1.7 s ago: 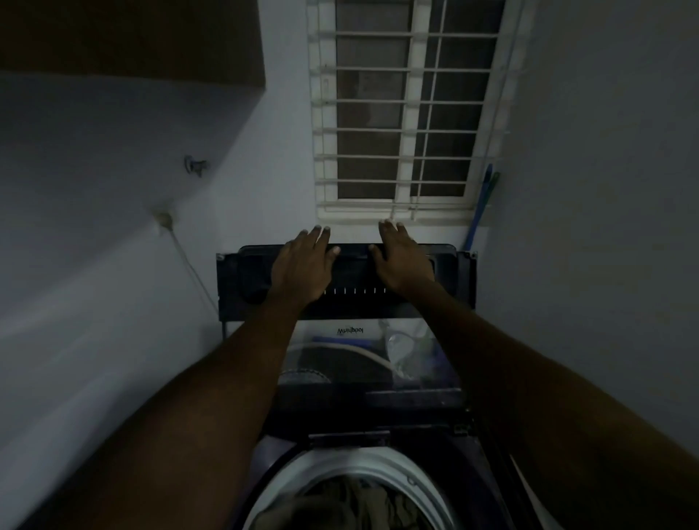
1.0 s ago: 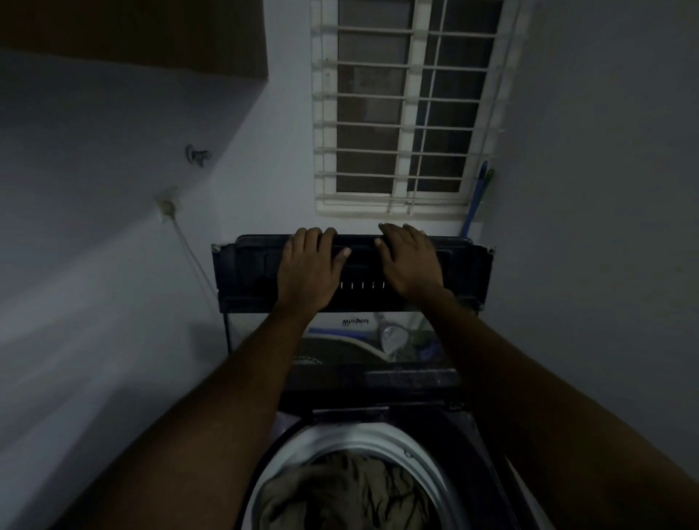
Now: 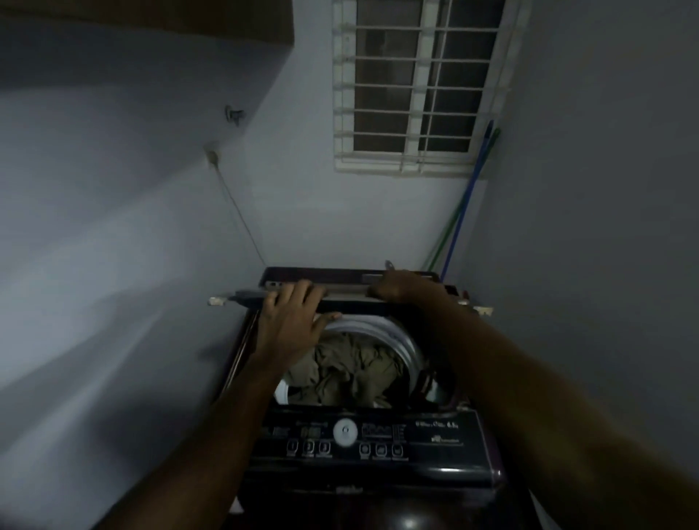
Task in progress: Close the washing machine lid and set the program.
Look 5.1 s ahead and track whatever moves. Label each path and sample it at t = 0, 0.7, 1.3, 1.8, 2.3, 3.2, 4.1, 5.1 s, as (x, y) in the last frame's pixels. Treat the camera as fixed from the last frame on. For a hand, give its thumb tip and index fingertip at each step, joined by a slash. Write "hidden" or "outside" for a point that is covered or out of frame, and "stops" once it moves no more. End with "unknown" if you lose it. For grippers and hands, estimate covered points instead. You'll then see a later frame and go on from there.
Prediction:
glass washing machine lid with black frame: (349, 293) (348, 342) stops
left hand: (336, 312)/(318, 295) (322, 405)/(320, 383) (318, 455)/(302, 398) (317, 479)/(291, 411) (303, 487)/(289, 423) (301, 489)/(287, 445) (308, 501)/(288, 397) (306, 498)/(291, 401)
right hand: (367, 291)/(380, 289) (373, 381)/(376, 367) (394, 423)/(392, 394) (372, 459)/(401, 398) (371, 495)/(417, 408) (376, 506)/(416, 408) (376, 506)/(411, 403) (378, 506)/(410, 404)

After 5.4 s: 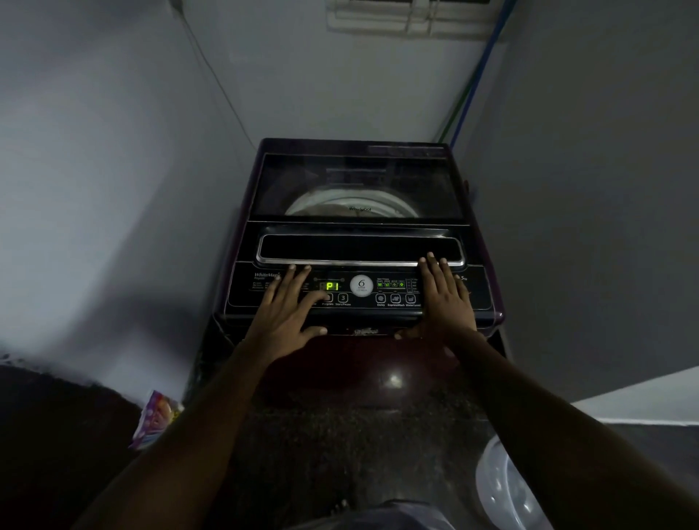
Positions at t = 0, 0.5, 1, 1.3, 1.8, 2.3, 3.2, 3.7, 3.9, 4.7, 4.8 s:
left hand: (326, 332)/(321, 293) (324, 333)/(318, 294) (324, 332)/(319, 292) (326, 330)/(324, 288) (325, 331)/(336, 291) (327, 335)/(321, 256) (329, 334)/(308, 251) stops

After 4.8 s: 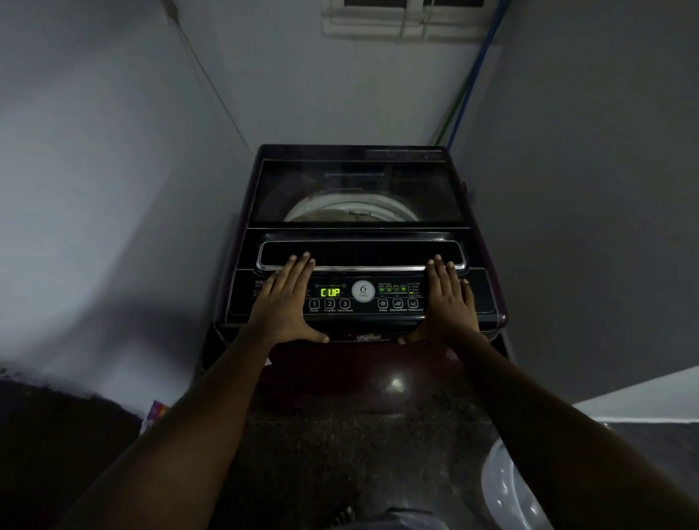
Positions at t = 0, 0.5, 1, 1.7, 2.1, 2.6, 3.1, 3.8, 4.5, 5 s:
left hand: (331, 341)/(309, 257) (331, 341)/(309, 258) (331, 341)/(309, 257) (331, 341)/(308, 257) (331, 341)/(309, 257) (331, 341)/(309, 257) (331, 341)/(309, 257) (333, 343)/(310, 257) (339, 325)/(310, 256) (338, 322)/(309, 257)
right hand: (397, 347)/(433, 261) (396, 346)/(434, 262) (397, 346)/(433, 262) (397, 346)/(433, 262) (395, 345)/(433, 262) (396, 346)/(432, 262) (396, 345)/(433, 262) (392, 336)/(432, 259) (389, 321)/(434, 261) (388, 320)/(433, 260)

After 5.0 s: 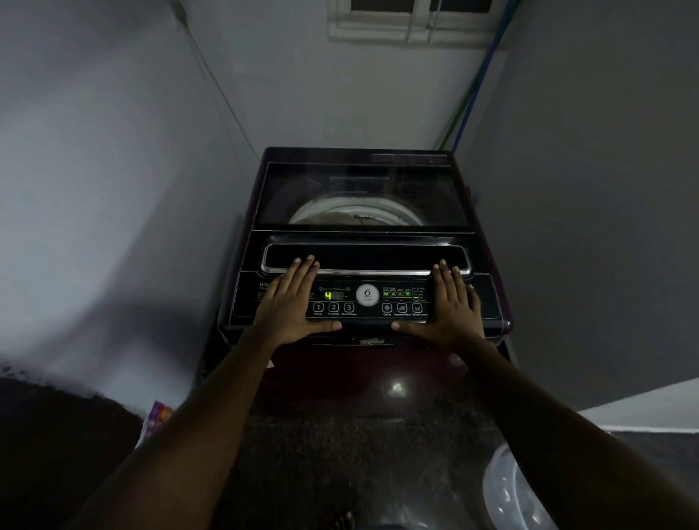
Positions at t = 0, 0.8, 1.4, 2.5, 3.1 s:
left hand: (342, 326)/(314, 260) (342, 327)/(314, 260) (342, 327)/(314, 261) (341, 327)/(313, 261) (353, 298)/(322, 252)
right hand: (393, 324)/(438, 265) (392, 324)/(439, 265) (392, 324)/(438, 265) (394, 325)/(438, 266) (404, 308)/(442, 258)

